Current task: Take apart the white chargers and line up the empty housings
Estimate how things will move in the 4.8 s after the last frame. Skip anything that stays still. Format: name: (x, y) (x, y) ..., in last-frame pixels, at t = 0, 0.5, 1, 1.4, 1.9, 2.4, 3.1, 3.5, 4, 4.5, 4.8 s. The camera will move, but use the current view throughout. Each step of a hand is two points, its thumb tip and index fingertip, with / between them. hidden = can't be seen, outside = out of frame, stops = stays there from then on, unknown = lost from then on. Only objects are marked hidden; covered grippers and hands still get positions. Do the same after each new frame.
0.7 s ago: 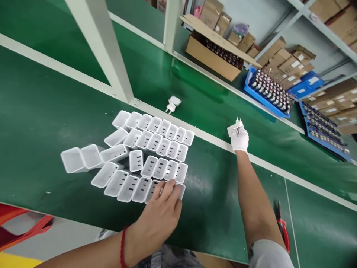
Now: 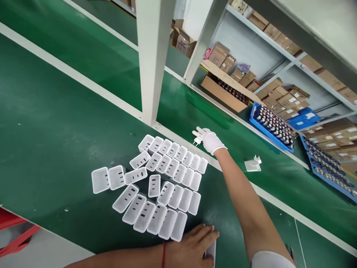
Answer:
white charger housing: (211, 253) (213, 242) (215, 235) (212, 234) (214, 234) (214, 233) (215, 235) (215, 233) (217, 233) (243, 241) (239, 232)
circuit board with white plug cap: (199, 138) (243, 197) (241, 245) (226, 233) (226, 233) (226, 230) (222, 224) (219, 221) (220, 223) (252, 244) (242, 225)
left hand: (211, 258)/(210, 249) (206, 248)/(217, 229) (207, 241)/(218, 221) (208, 240)/(218, 221) (207, 240)/(217, 220) (209, 239)/(219, 221) (208, 237)/(219, 222) (209, 236)/(220, 220) (206, 236)/(221, 220) (202, 234)/(215, 213) (202, 233)/(215, 214)
right hand: (204, 140)/(194, 133) (239, 185)/(239, 175) (234, 264)/(260, 230) (224, 255)/(247, 226) (225, 253)/(242, 226) (224, 253)/(239, 217) (221, 249)/(239, 216) (216, 235)/(221, 211) (210, 244)/(223, 236) (223, 242)/(232, 227) (231, 236)/(233, 223)

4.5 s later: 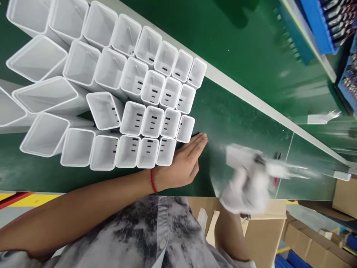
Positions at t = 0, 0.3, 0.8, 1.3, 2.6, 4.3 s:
white charger housing: (243, 158) (240, 152) (205, 159) (203, 160) (216, 156) (256, 67)
circuit board with white plug cap: (261, 162) (253, 146) (211, 152) (209, 151) (220, 133) (267, 51)
left hand: (195, 159)/(211, 137) (194, 158)/(211, 139) (204, 164)/(213, 147) (202, 162)/(215, 145) (220, 182)/(228, 147) (199, 163)/(198, 156)
right hand: (218, 160)/(232, 148) (227, 155)/(233, 144) (218, 167)/(230, 158) (213, 155)/(214, 144) (225, 158)/(210, 147) (226, 121)/(231, 106)

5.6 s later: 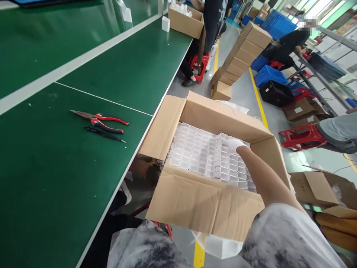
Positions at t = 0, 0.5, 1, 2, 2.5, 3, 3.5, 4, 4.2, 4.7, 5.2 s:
row of white housings: (224, 141) (224, 143) (116, 187) outside outside hidden hidden hidden hidden hidden hidden
right hand: (222, 145)/(223, 142) (222, 144)/(222, 137) (124, 178)/(100, 171) outside outside unknown

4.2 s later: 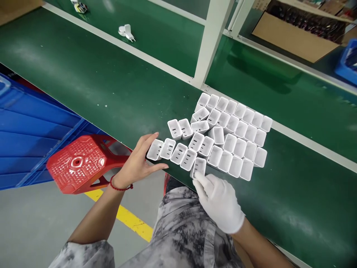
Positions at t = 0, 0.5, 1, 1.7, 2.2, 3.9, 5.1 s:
row of white housings: (177, 153) (175, 151) (180, 151) (181, 149) (181, 144) stops
white charger housing: (219, 136) (219, 136) (219, 136) (219, 136) (219, 136) (219, 136) (215, 121)
white charger housing: (200, 127) (200, 127) (200, 127) (200, 127) (200, 127) (196, 114) (201, 115)
left hand: (167, 164)/(159, 134) (169, 164)/(165, 125) (175, 162)/(172, 125) (194, 169)/(197, 138) (199, 155)/(196, 115) (204, 115)/(197, 110) (205, 121)/(205, 108)
right hand: (199, 180)/(198, 175) (198, 194)/(190, 189) (194, 174)/(204, 161) (248, 145)/(269, 126) unknown

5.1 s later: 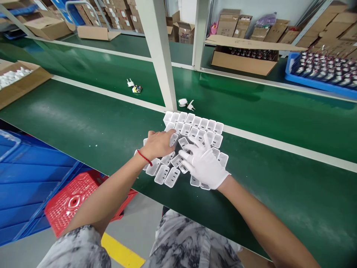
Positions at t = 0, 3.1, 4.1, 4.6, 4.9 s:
row of white housings: hidden outside (251, 163) (238, 145) (237, 145)
white charger housing: hidden hidden (281, 176) (266, 153) (275, 161)
circuit board with white plug cap: (186, 103) (186, 103) (186, 103) (280, 125) (290, 130)
left hand: (175, 145)/(176, 133) (277, 219)/(288, 201) (242, 158)/(252, 147) (259, 163)/(266, 142) (266, 166)/(277, 158)
right hand: (184, 159)/(181, 152) outside (266, 182)/(276, 162) (280, 128)/(290, 121) (284, 135)/(289, 131)

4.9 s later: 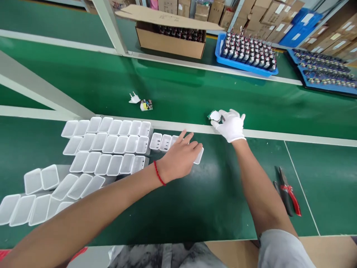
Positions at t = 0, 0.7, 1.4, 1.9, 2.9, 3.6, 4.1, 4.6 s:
white charger housing: (198, 155) (194, 188) (188, 180) (190, 180) (189, 181) (190, 180) (190, 182) (190, 191)
circuit board with white plug cap: (215, 116) (203, 140) (182, 182) (181, 177) (181, 172) (182, 165) (181, 169) (183, 185)
yellow-taped circuit board with plug: (143, 103) (143, 103) (143, 103) (143, 103) (143, 103) (143, 103) (211, 144) (212, 164)
left hand: (191, 162)/(201, 150) (194, 199)/(190, 189) (191, 189)/(192, 171) (190, 189)/(191, 171) (186, 186)/(191, 172) (190, 178)/(195, 169) (193, 192)/(194, 165) (192, 194)/(189, 184)

